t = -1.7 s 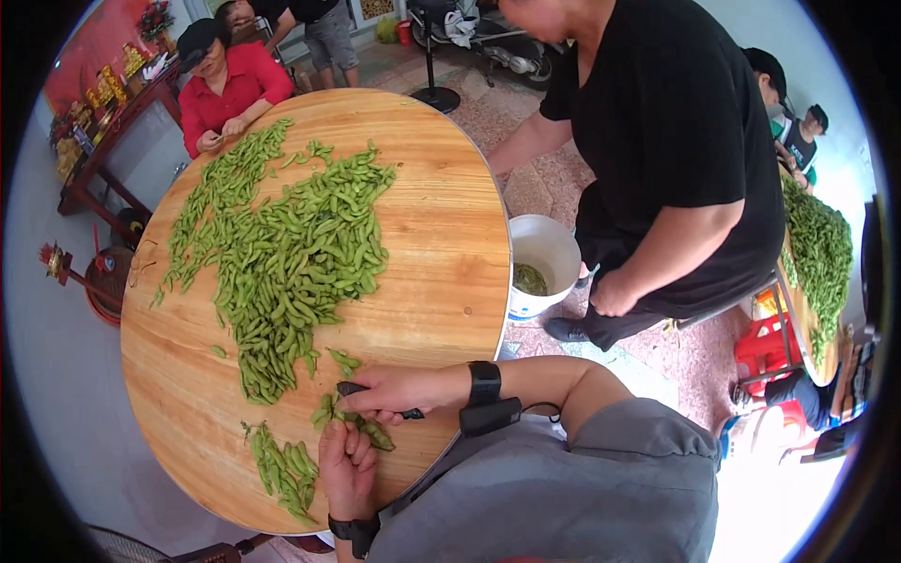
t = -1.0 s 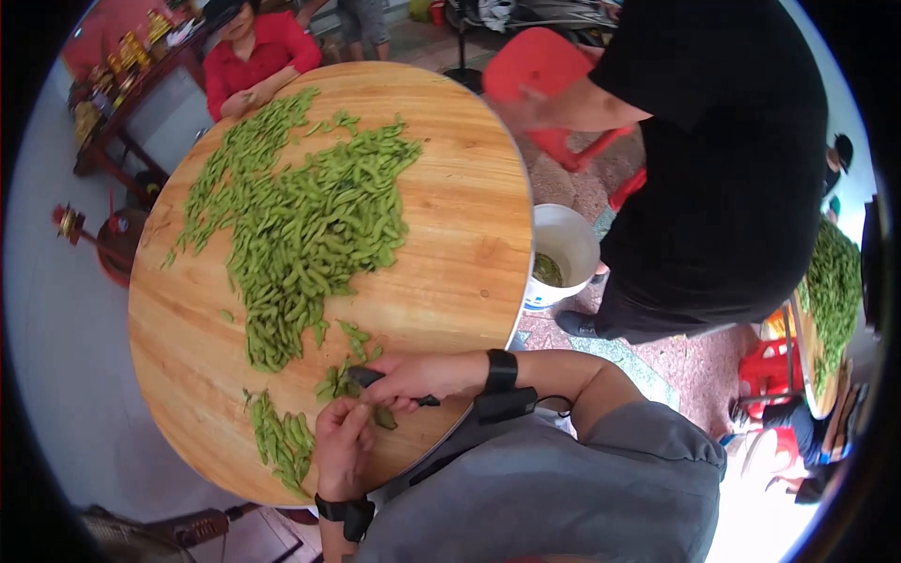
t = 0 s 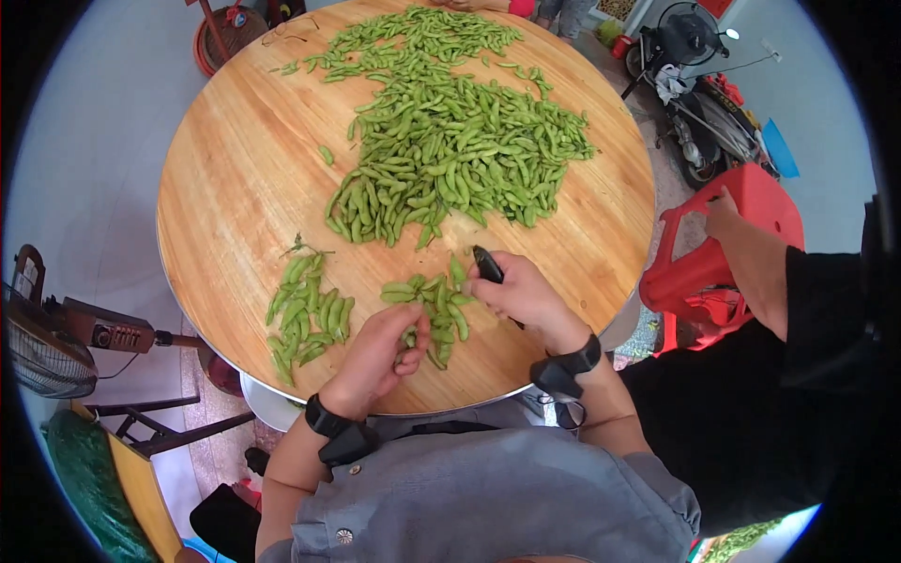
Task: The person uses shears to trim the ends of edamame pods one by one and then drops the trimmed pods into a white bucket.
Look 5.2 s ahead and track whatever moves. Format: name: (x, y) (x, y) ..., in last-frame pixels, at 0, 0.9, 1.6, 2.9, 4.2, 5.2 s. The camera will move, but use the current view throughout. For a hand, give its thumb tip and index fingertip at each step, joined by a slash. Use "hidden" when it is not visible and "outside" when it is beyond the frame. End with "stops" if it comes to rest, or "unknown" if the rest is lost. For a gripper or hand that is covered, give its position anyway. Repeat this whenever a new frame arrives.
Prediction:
small black cutter: (490, 269) (466, 315) (464, 315) (469, 292) stops
green edamame pod: (458, 270) (440, 310) (438, 308) (454, 328) hidden hidden
left hand: (414, 308)/(423, 326) (434, 318)/(441, 331) (429, 316)/(440, 332) (438, 316)/(446, 326) (436, 314)/(440, 342) (429, 305)/(438, 340)
right hand: (470, 279)/(479, 279) (465, 327)/(445, 302) (464, 322)/(433, 302) (460, 306)/(460, 306) (454, 311)/(456, 316) (453, 311)/(455, 315)

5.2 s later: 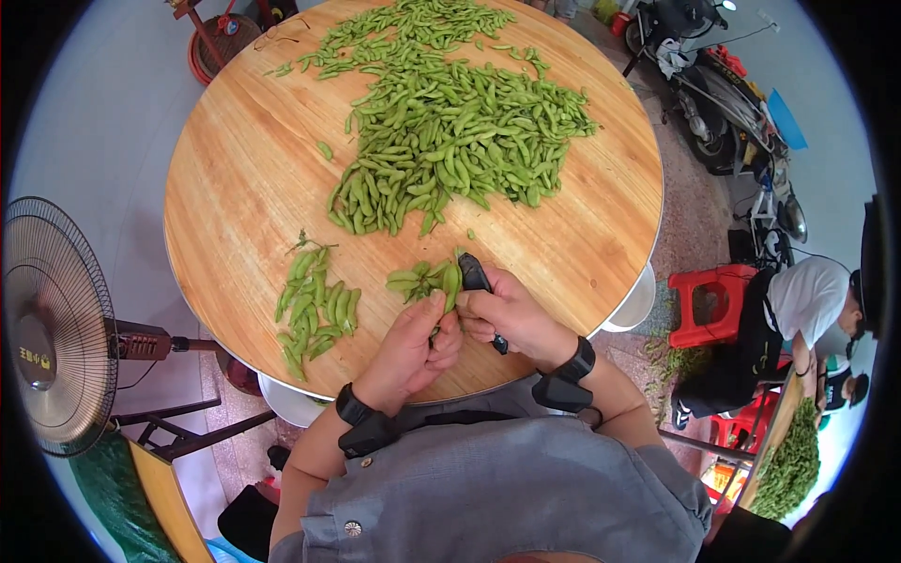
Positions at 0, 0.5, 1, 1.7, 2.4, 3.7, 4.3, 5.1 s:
small black cutter: (477, 281) (476, 282) (483, 278) (478, 274) (477, 273) (468, 292) stops
green edamame pod: (450, 284) (449, 303) (450, 293) (451, 295) hidden hidden hidden hidden
green edamame pod: hidden hidden hidden hidden (450, 283) (435, 280) (439, 286) (444, 302)
left hand: (433, 292)/(444, 327) (437, 299)/(442, 335) (446, 301)/(444, 324) (444, 297)/(448, 308) (420, 301)/(430, 307) (433, 290)/(445, 297) (438, 304)/(441, 317) (437, 294)/(440, 292)
right hand: (458, 296)/(460, 301) (453, 290)/(459, 300) (455, 289)/(460, 300) (456, 274)/(461, 290) (455, 289)/(460, 286) (463, 304)/(441, 282) (461, 306)/(437, 280) (460, 313)/(437, 301)

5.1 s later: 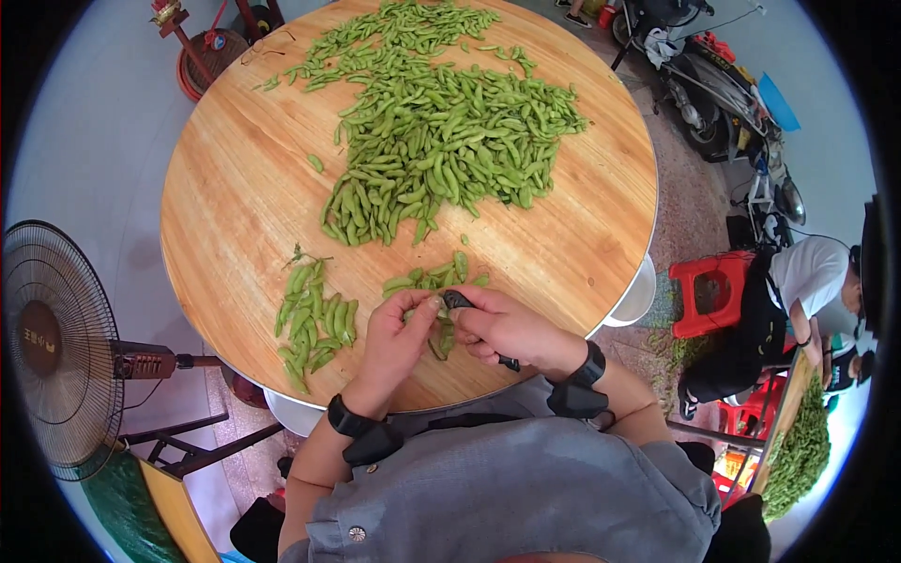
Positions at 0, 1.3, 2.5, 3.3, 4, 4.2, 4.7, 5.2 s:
small black cutter: (460, 303) (462, 287) (489, 240) (468, 296) (455, 296) (457, 298) (463, 286) (467, 287)
green edamame pod: hidden hidden (462, 250) (430, 287) (429, 290) (432, 291) (437, 300) (435, 315)
left hand: (433, 302)/(436, 300) (433, 308)/(441, 290) (428, 291)/(441, 292) (422, 295)/(430, 296) (428, 303)/(428, 300) (422, 301)/(428, 303) (432, 312)/(442, 320) (428, 306)/(447, 326)
right hand: (456, 320)/(434, 309) (447, 301)/(453, 295) (471, 254)/(482, 255) (457, 306)/(448, 279) (451, 309)/(431, 283) (455, 307)/(430, 286) (443, 296)/(461, 307) (448, 299)/(452, 308)

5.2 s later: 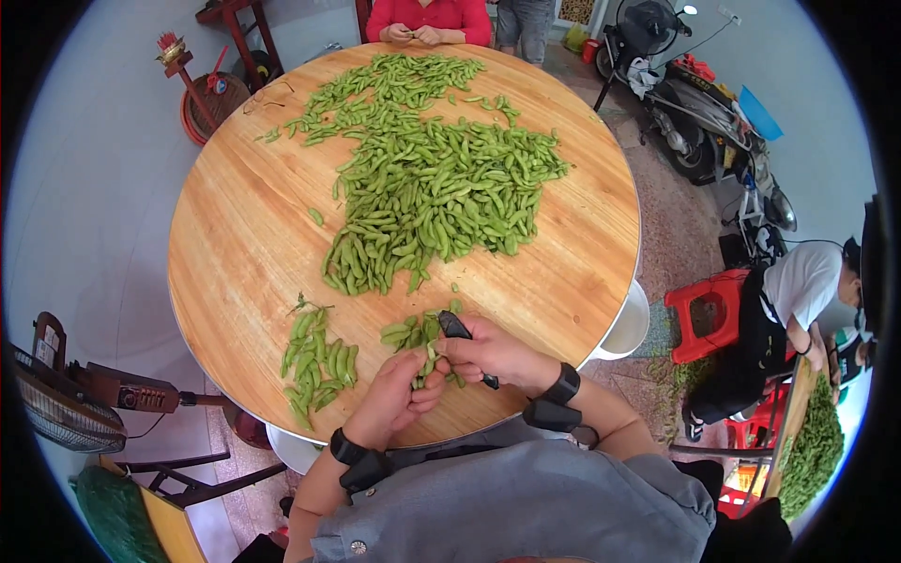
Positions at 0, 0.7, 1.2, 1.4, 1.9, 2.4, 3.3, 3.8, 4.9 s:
small black cutter: (458, 331) (459, 326) (460, 328) (462, 327) (459, 322) (447, 264) (465, 342) (458, 344) (467, 323)
green edamame pod: hidden hidden hidden hidden hidden (420, 278) (432, 336) (430, 335) (425, 338)
handful of shelled beans: (418, 380) (427, 382) (421, 376) (424, 375) (411, 375) (398, 374) (402, 364) (404, 358) (420, 375)
left hand: (423, 349)/(441, 367) (431, 351)/(447, 366) (427, 348)/(439, 362) (425, 347)/(437, 364) (433, 344)/(442, 363) (399, 347)/(413, 348) (422, 344)/(430, 351) (425, 343)/(429, 350) (428, 348)/(436, 353)
right hand: (441, 343)/(445, 350) (449, 346)/(451, 347) (443, 345)/(450, 351) (445, 336)/(453, 338) (446, 331)/(453, 343) (430, 281)/(441, 275) (457, 354)/(441, 332) (455, 356)/(433, 326) (450, 337)/(441, 336)

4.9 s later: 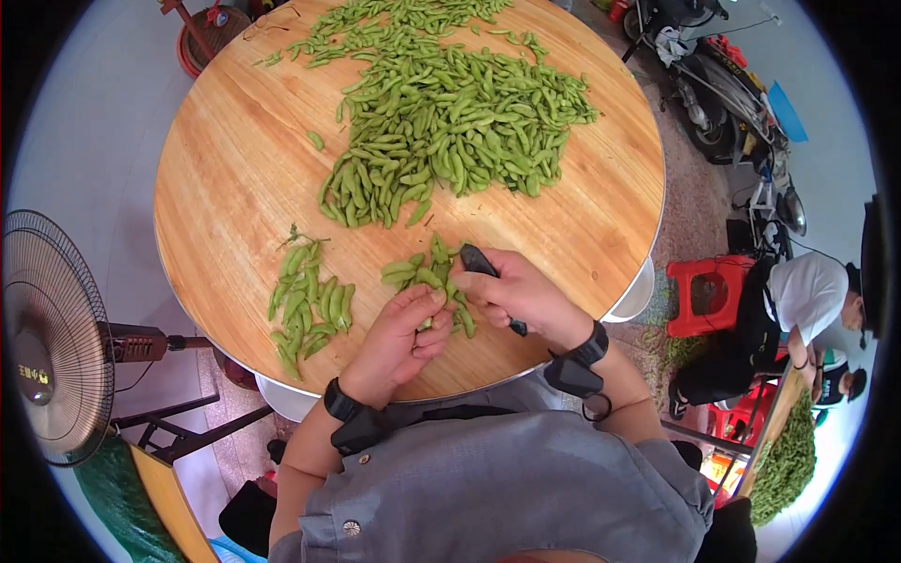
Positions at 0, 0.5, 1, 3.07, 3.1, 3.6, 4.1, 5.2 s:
small black cutter: (481, 267) (478, 262) (469, 280) (481, 263) (480, 264) (474, 277) (471, 291) (471, 267)
green edamame pod: (432, 280) (449, 290) hidden hidden hidden hidden hidden hidden
green edamame pod: hidden hidden hidden (450, 273) (450, 274) (436, 275) (440, 285) (440, 293)
left hand: (435, 292)/(444, 299) (436, 284)/(447, 301) (432, 273)/(445, 285) (440, 283)/(455, 310) (442, 285)/(456, 312) (430, 282)/(444, 300) (436, 294)/(441, 304) (430, 275)/(444, 307)
right hand: (461, 282)/(450, 279) (459, 290)/(460, 285) (443, 304)/(449, 287) (458, 269)/(459, 279) (460, 267)/(461, 278) (467, 281)/(450, 270) (468, 304)/(438, 279) (455, 278)/(463, 288)

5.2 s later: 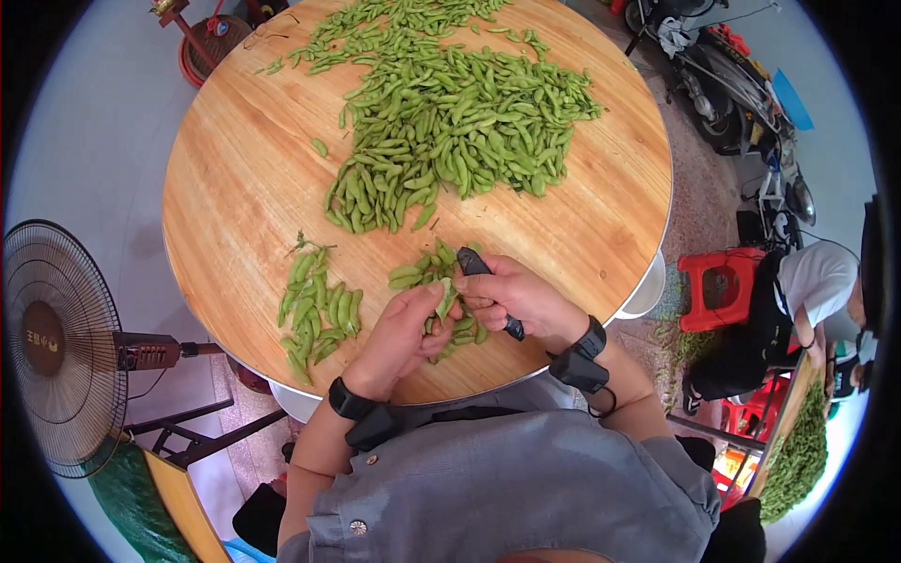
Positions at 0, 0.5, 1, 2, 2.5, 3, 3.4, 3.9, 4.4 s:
small black cutter: (476, 270) (470, 266) (474, 277) (485, 277) (498, 234) (437, 275) (443, 210) (468, 251) (446, 183)
green edamame pod: (446, 297) (450, 305) (442, 279) (453, 280) hidden hidden hidden hidden hidden
green edamame pod: (424, 215) (424, 215) (424, 215) (424, 215) (424, 215) (424, 215) (424, 215) (441, 274) hidden
handful of shelled beans: (429, 325) hidden hidden hidden (387, 322) (365, 314) (379, 322) (394, 316) (386, 326)
left hand: (436, 279)/(451, 311) (440, 284)/(459, 311) (425, 275)/(450, 283) (450, 293)/(461, 315) (386, 297)/(400, 307) (360, 285)/(369, 298) (376, 287)/(385, 298) (395, 282)/(406, 289) (383, 289)/(396, 290)
right hand: (460, 282)/(469, 291) (459, 278)/(465, 288) (451, 294)/(452, 292) (469, 297)/(470, 300) (475, 246)/(476, 237) (427, 290)/(442, 281) (433, 222)/(441, 207) (448, 281)/(457, 283) (429, 194)/(447, 196)

